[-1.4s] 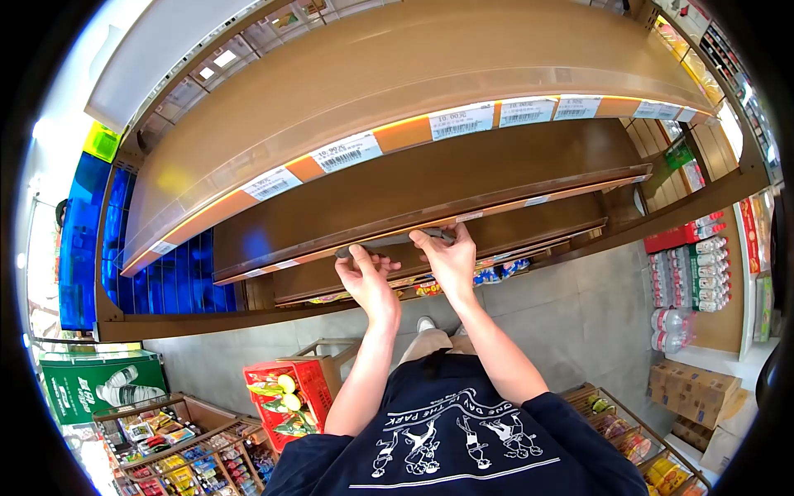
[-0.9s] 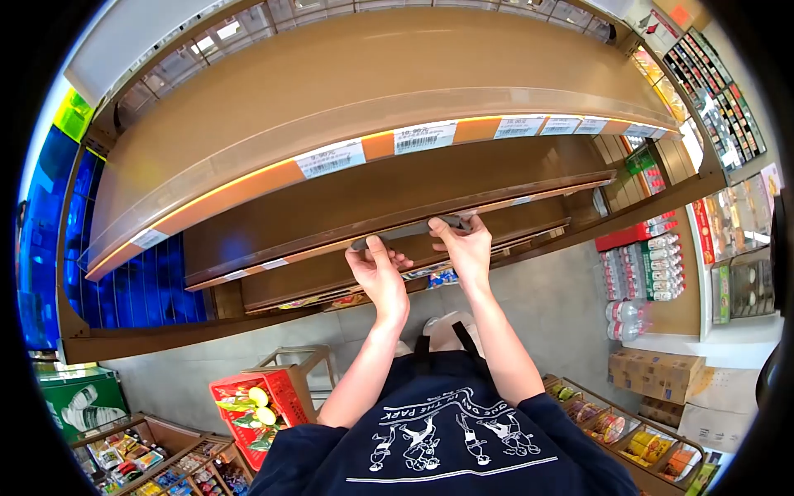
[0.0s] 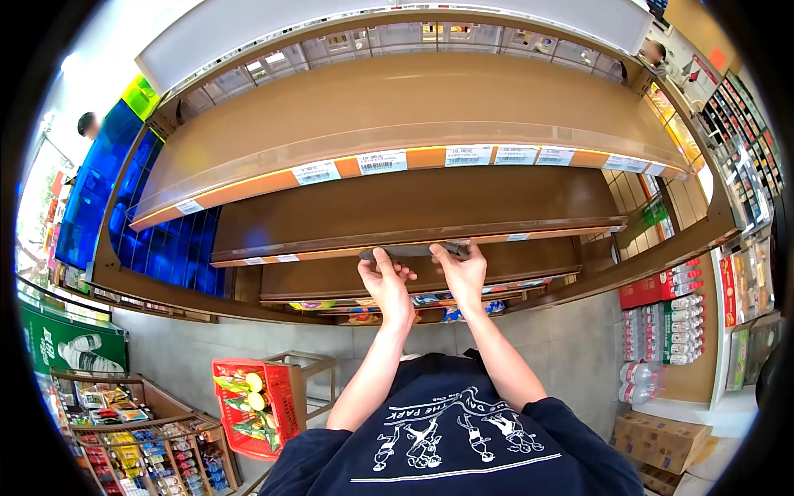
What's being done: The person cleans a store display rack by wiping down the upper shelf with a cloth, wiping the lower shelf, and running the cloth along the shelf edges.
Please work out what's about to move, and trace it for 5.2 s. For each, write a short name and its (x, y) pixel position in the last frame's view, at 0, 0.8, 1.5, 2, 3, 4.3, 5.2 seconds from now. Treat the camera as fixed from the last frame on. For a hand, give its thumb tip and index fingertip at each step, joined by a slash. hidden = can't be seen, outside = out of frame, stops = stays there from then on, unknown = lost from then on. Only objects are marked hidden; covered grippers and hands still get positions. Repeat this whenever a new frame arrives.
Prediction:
gray cleaning cloth: (411, 250) (429, 249) (447, 247) (457, 247) (491, 243) (520, 241) (538, 240)
left hand: (375, 249)/(379, 255) (394, 247)/(396, 254) (413, 246)/(415, 257) (424, 244)/(425, 256) (463, 242)/(464, 251) (496, 236)/(492, 247) (516, 236)/(509, 244)
right hand: (433, 246)/(445, 243) (450, 242)/(463, 243) (468, 240)/(481, 242) (479, 238)/(491, 240) (512, 236)/(522, 236) (543, 232)/(549, 235) (557, 233)/(560, 233)

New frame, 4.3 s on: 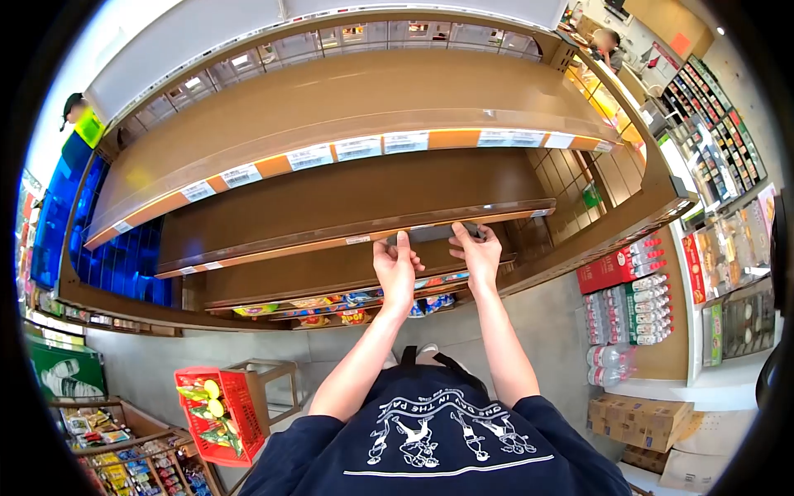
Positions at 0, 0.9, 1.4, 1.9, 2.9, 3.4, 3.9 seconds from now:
gray cleaning cloth: (431, 233) (452, 231) (462, 228) (477, 227) (499, 230) (509, 228) (521, 232)
left hand: (401, 230)/(401, 241) (425, 228)/(421, 238) (435, 226)/(432, 237) (453, 222)/(447, 237) (482, 220)/(475, 236) (496, 218)/(487, 232) (510, 233)/(504, 249)
right hand: (455, 222)/(467, 225) (473, 222)/(481, 222) (485, 217)/(490, 221) (499, 216)/(504, 220) (520, 216)/(518, 222) (531, 215)/(524, 221) (543, 217)/(530, 222)

